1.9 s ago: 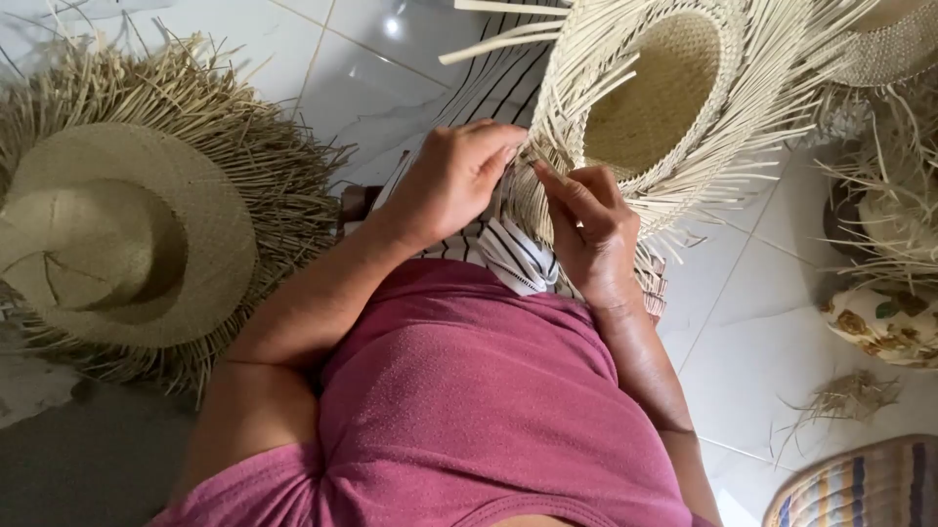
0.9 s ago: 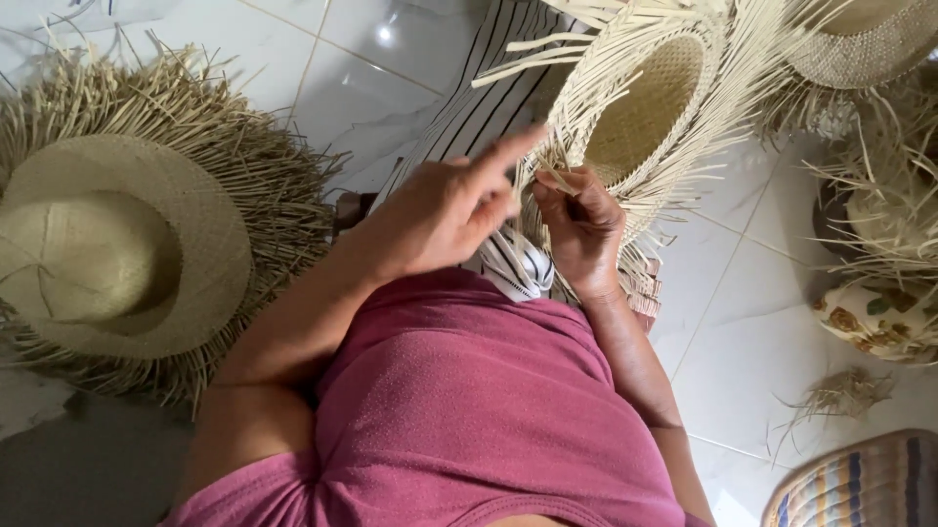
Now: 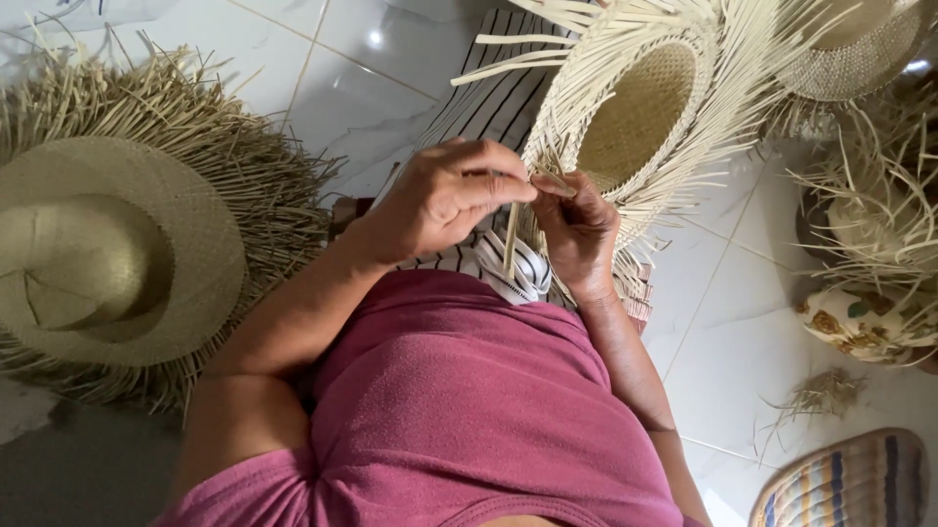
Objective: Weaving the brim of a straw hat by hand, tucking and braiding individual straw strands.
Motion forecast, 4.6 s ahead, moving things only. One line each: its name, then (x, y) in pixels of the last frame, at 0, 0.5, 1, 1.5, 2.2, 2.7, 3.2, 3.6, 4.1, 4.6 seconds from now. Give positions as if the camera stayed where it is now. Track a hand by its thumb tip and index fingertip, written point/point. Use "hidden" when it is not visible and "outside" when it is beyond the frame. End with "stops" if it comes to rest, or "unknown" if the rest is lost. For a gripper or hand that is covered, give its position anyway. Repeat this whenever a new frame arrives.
left hand: (508, 191)/(532, 202) (483, 153)/(517, 157) (513, 196)/(518, 190) (508, 160)/(509, 150) (518, 171)/(506, 146) (499, 132)/(478, 138) (517, 149)/(514, 152) (513, 148)/(504, 158) (506, 143)/(502, 142) (497, 131)/(500, 144)
right hand: (534, 193)/(535, 186) (539, 192)/(540, 182) (537, 191)/(539, 182) (535, 193)/(535, 184) (523, 197)/(526, 184) (520, 182)/(516, 160) (515, 180)/(518, 167) (535, 198)/(518, 163) (556, 241)/(542, 211) (554, 238)/(541, 210)

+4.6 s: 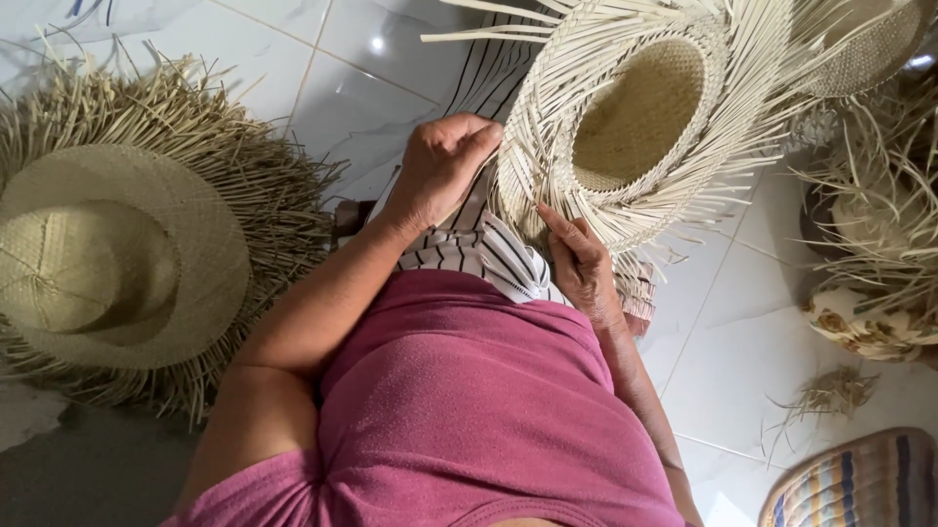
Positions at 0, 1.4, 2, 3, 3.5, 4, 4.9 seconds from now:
left hand: (495, 132)/(499, 144) (488, 161)/(525, 98) (467, 152)/(504, 146) (504, 157)/(520, 138) (511, 150)/(521, 134) (510, 151)/(518, 137) (514, 153)/(530, 148)
right hand: (555, 237)/(542, 210) (591, 189)/(596, 158) (593, 203)/(594, 175) (539, 202)/(539, 180) (533, 201)/(528, 178) (537, 203)/(532, 179) (550, 192)/(544, 172)

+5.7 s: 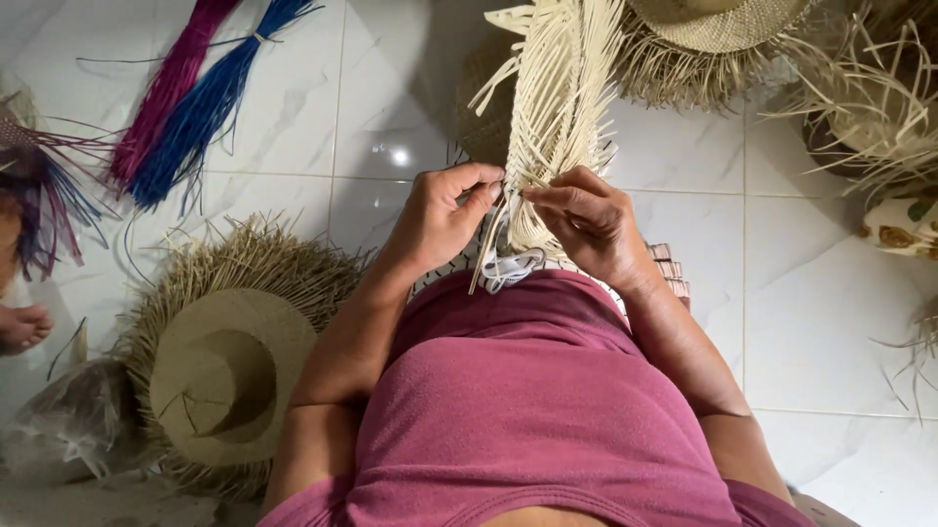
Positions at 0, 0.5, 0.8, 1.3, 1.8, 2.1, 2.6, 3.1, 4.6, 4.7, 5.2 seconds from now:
unfinished pale straw hat: (554, 105) (587, 78) (704, 109) (617, 149) (618, 146) (625, 148) (626, 150) (619, 144) (603, 135) stops
left hand: (492, 186)/(510, 177) (587, 174)/(605, 96) (699, 221)/(728, 141) (485, 276)/(503, 235) (519, 186)/(533, 183) (514, 197)/(528, 195) (481, 168)/(495, 135) (478, 191)/(482, 188) (485, 174)/(483, 170) (485, 172)/(482, 166) (494, 165)/(480, 156)
right hand: (539, 199)/(528, 195) (616, 197)/(613, 189) (746, 237)/(750, 232) (547, 213)/(546, 203) (547, 208)/(546, 197) (540, 210)/(536, 200) (556, 161)/(556, 153) (519, 195)/(515, 183) (514, 194)/(509, 183) stops

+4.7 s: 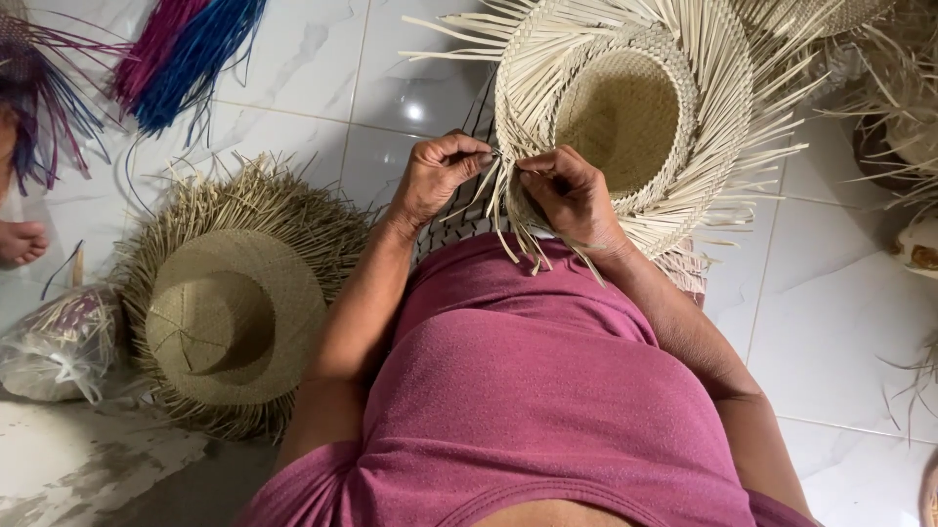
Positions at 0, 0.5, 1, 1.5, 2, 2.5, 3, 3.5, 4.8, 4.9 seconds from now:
left hand: (493, 157)/(491, 150) (503, 150)/(489, 139) (474, 157)/(465, 131) (505, 170)/(505, 182) (502, 167)/(498, 181) (498, 156)/(495, 165) (499, 167)/(503, 148) (506, 175)/(502, 154) stops
right hand: (522, 181)/(517, 168) (520, 181)/(512, 166) (539, 194)/(517, 171) (539, 200)/(517, 175) (579, 238)/(552, 209) (569, 242)/(548, 214) (557, 192)/(538, 170) (535, 205)/(522, 192) (538, 198)/(524, 185) (538, 196)/(524, 183)

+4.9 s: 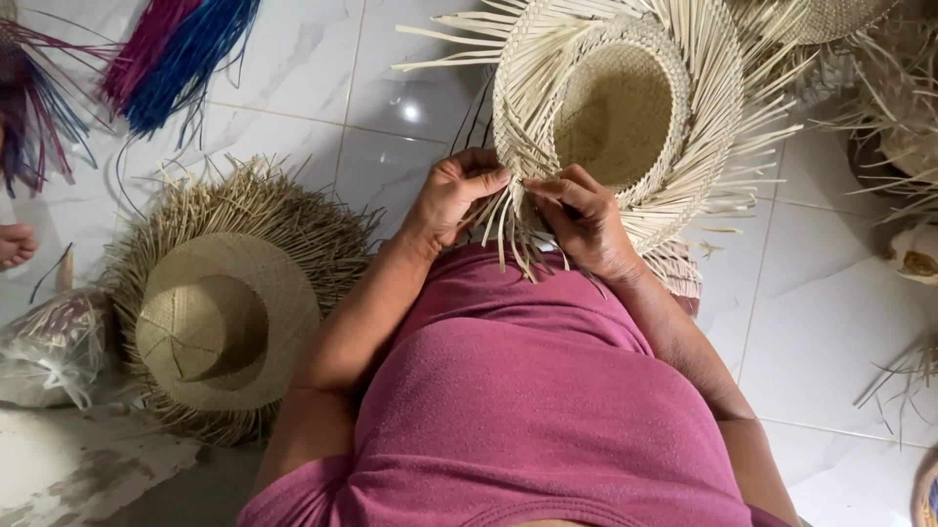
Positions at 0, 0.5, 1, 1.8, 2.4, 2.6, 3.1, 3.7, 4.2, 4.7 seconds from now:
left hand: (508, 170)/(501, 162) (497, 175)/(508, 162) (496, 180)/(509, 169) (499, 179)/(514, 168) (474, 163)/(502, 154) (493, 162)/(514, 159) (496, 181)/(518, 187) (477, 174)/(493, 163) (505, 196)/(511, 190) (503, 168)/(501, 162)

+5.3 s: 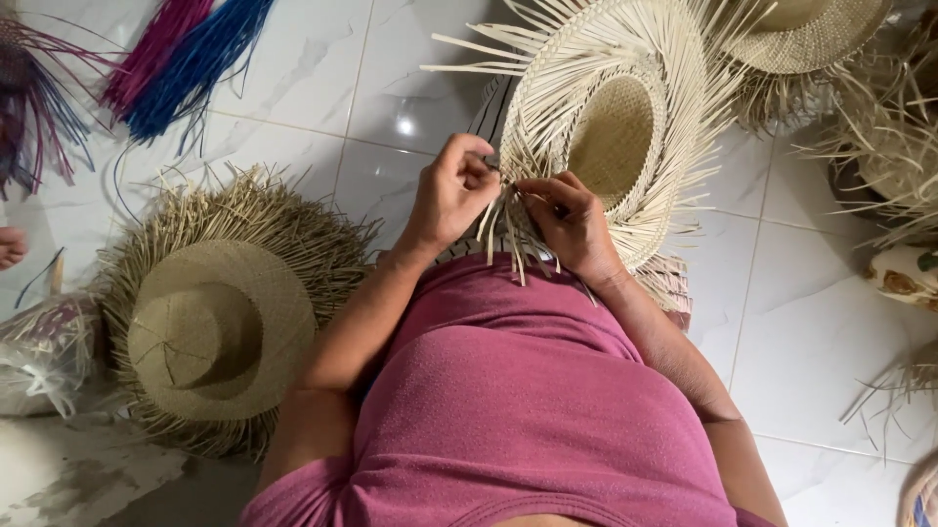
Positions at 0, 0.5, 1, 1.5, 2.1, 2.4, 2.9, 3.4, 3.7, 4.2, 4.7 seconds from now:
left hand: (500, 180)/(492, 155) (509, 185)/(506, 201) (515, 186)/(511, 201) (493, 170)/(493, 188) (501, 157)/(498, 166) (496, 167)/(492, 148) (489, 192)/(497, 165) (494, 176)/(499, 170) (502, 186)/(498, 181) stops
right hand: (526, 202)/(517, 186) (524, 206)/(512, 193) (558, 239)/(530, 201) (574, 248)/(545, 216) (568, 244)/(540, 216) (606, 222)/(591, 187) (536, 221)/(521, 201) (536, 223)/(516, 201) (536, 224)/(517, 203) (533, 215)/(519, 202) (538, 221)/(522, 206)

